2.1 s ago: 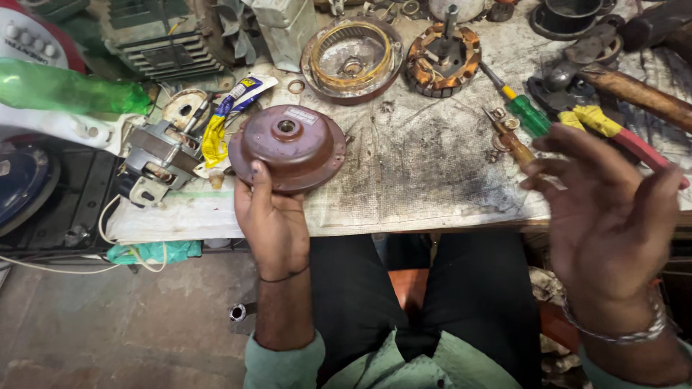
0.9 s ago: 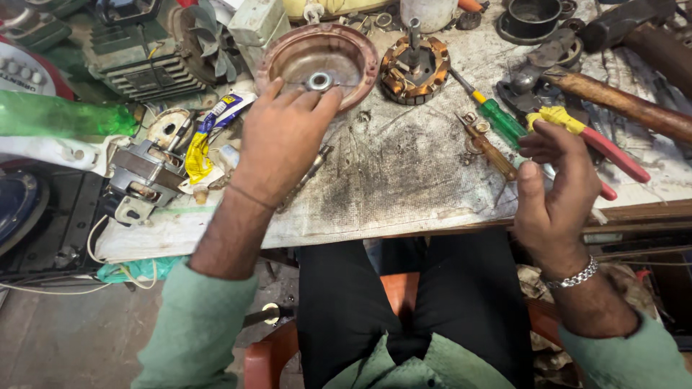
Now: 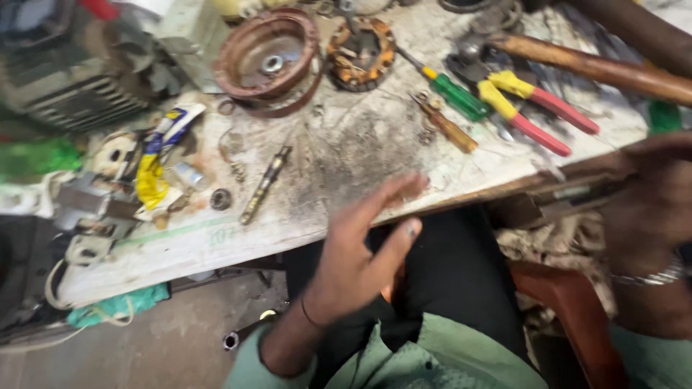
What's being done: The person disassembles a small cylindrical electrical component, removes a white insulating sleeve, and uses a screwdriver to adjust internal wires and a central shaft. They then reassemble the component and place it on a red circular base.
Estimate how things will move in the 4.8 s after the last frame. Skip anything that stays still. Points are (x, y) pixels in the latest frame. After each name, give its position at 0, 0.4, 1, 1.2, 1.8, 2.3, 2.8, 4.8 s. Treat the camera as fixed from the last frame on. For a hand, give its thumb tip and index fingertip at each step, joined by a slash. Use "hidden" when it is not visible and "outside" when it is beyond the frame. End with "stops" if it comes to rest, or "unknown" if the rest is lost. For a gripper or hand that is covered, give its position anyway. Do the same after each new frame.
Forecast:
dirty patterned rag: (557, 246) (568, 238) (630, 244) (626, 246) (637, 252) (636, 244) (546, 246) (546, 246)
left hand: (411, 229)/(412, 178) (465, 249)/(484, 209) (678, 284)/(668, 249) (669, 284)/(652, 267) (650, 267)/(666, 246) (637, 258)/(658, 251) (680, 289)/(674, 261) (418, 174)/(374, 148)
right hand: (630, 157)/(650, 124) (550, 248)/(584, 241) (664, 245)/(639, 248) (669, 242)/(647, 247) (653, 252)/(653, 247) (640, 256)/(642, 252) (648, 250)/(653, 246) unknown

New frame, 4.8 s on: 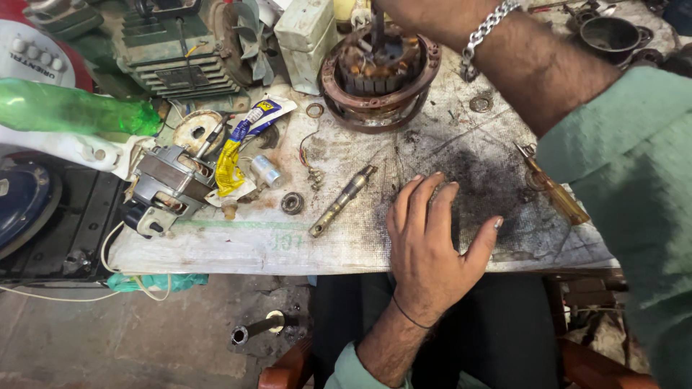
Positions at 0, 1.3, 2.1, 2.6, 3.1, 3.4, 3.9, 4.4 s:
small amber-handled screwdriver: (556, 190) (556, 190) (561, 164) hidden hidden hidden hidden hidden
small metal ring: hidden hidden hidden hidden (527, 153) (480, 155) (504, 154) (479, 173)
left hand: (495, 224)/(453, 185) (463, 217)/(427, 193) (457, 219)/(428, 195) (456, 220)/(429, 196) (462, 220)/(440, 198) (418, 218)/(394, 198) (227, 212)/(202, 189) (223, 212)/(216, 183)

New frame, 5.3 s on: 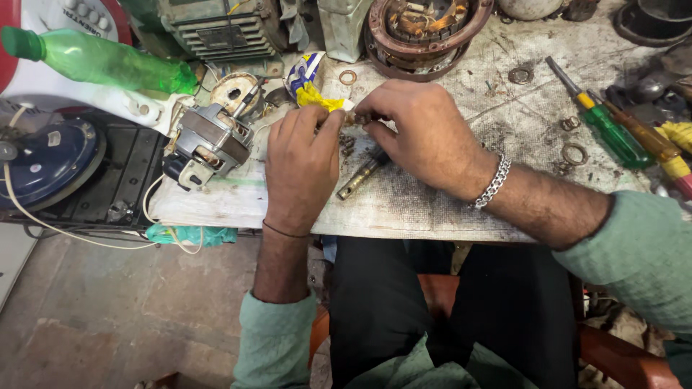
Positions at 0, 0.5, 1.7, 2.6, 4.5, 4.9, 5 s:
yellow and blue squeeze tube: (308, 89) (308, 89) (280, 100) stops
short steel shaft: (361, 176) (361, 176) (371, 153) (321, 152) (324, 161) stops
left hand: (337, 131)/(339, 110) (328, 136)/(333, 116) (366, 167)/(353, 162) (324, 159)/(316, 153) unknown
right hand: (365, 132)/(363, 114) (346, 137)/(366, 117) (573, 162)/(576, 139) (444, 141)/(444, 126) (559, 227)/(593, 195) (554, 206)/(596, 174) (558, 203)/(604, 168)

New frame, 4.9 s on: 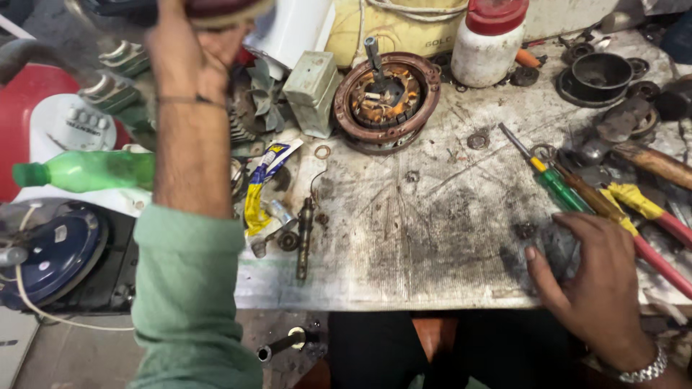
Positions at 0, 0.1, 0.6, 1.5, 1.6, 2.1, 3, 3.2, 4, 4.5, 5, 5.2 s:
small amber-handled screwdriver: (589, 194) (589, 194) (589, 194) (576, 184) (595, 190) (547, 277) (527, 274) (521, 270) (506, 259) (515, 274) (513, 270) (513, 261)
maroon fan motor with white capacitor and wires: (222, 9) (236, 25) (424, 216) (458, 228) (458, 228) (458, 225) (456, 223) stops
left hand: outside (183, 1)/(217, 10) (378, 239)/(387, 237) (463, 240)/(470, 186) (465, 236)/(470, 186) (468, 221)/(463, 182) (467, 220)/(458, 179) (465, 219)/(459, 177) (462, 220)/(456, 177) (459, 218)/(449, 174) stops
right hand: (533, 251)/(566, 219) (537, 247)/(573, 214) (475, 271)/(487, 208) (582, 199)/(587, 172) (597, 202)/(605, 178) (539, 272)/(558, 250) (510, 261)/(528, 244) (506, 265)/(523, 245) (494, 259)/(514, 248) (497, 272)/(512, 248) (498, 272)/(511, 241) (521, 263)/(522, 232)

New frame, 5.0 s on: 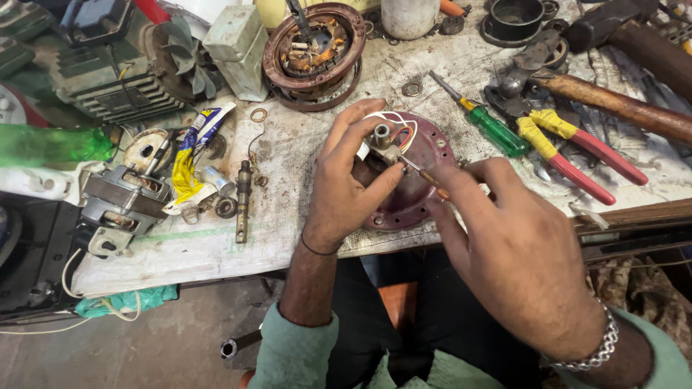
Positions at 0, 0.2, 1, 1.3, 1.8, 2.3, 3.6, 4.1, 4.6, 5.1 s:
small amber-handled screwdriver: (436, 185) (440, 181) (474, 129) (442, 190) (427, 181) (425, 176) (425, 181) (433, 182) (441, 183) (425, 156)
right hand: (438, 210)/(446, 177) (460, 201)/(457, 168) (438, 138)/(448, 125) (444, 210)/(446, 175) (434, 210)/(433, 178) (435, 199)/(442, 185) (431, 214)/(441, 197) (440, 210)/(448, 189) (456, 205)/(453, 172) (426, 160)/(426, 144)

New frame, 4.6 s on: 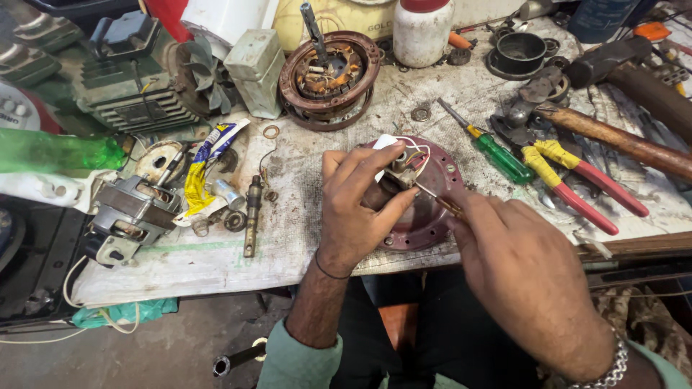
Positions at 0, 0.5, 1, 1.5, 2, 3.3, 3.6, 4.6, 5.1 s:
small amber-handled screwdriver: (448, 205) (432, 179) (477, 218) (453, 220) (448, 210) (451, 203) (458, 181) (483, 167) (460, 208)
right hand: (462, 228)/(460, 196) (434, 183)/(434, 167) (456, 224)/(476, 199) (441, 233)/(452, 208) (443, 219)/(458, 207) (466, 217)/(467, 191) (429, 185)/(434, 179) (474, 186)/(479, 153) (454, 223)/(455, 191)

